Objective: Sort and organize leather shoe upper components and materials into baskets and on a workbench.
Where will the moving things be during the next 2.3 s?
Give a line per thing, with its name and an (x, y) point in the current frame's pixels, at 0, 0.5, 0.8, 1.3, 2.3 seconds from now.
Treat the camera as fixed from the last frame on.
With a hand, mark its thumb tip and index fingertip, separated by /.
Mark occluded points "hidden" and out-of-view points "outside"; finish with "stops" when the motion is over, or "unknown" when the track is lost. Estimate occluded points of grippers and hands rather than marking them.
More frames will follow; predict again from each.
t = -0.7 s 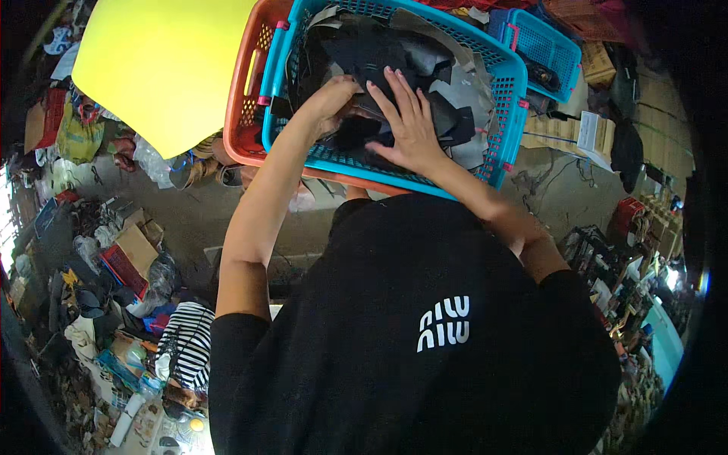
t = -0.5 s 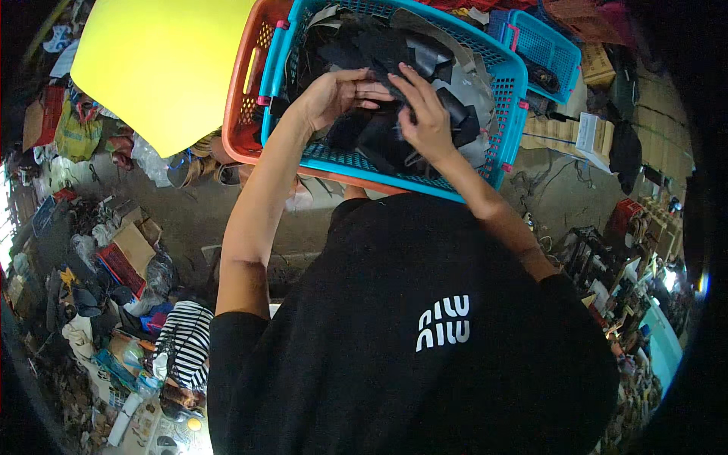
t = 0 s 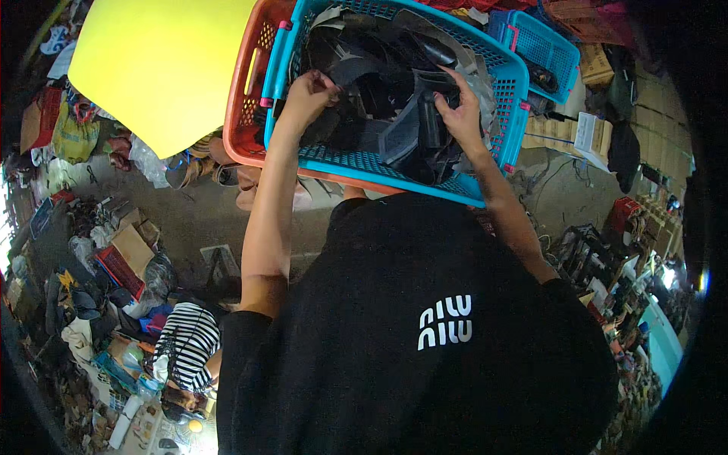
bunch of black leather pieces: (415, 108) (416, 111) (409, 103) (394, 96) (406, 101)
left hand: (338, 87)/(340, 78) (344, 129)/(349, 105) (364, 115)/(363, 93) (405, 129)/(357, 97) (390, 133)/(359, 89)
right hand: (436, 93)/(437, 66) (437, 91)/(447, 65) (435, 83)/(440, 68) (413, 142)/(431, 75) (448, 118)/(465, 81)

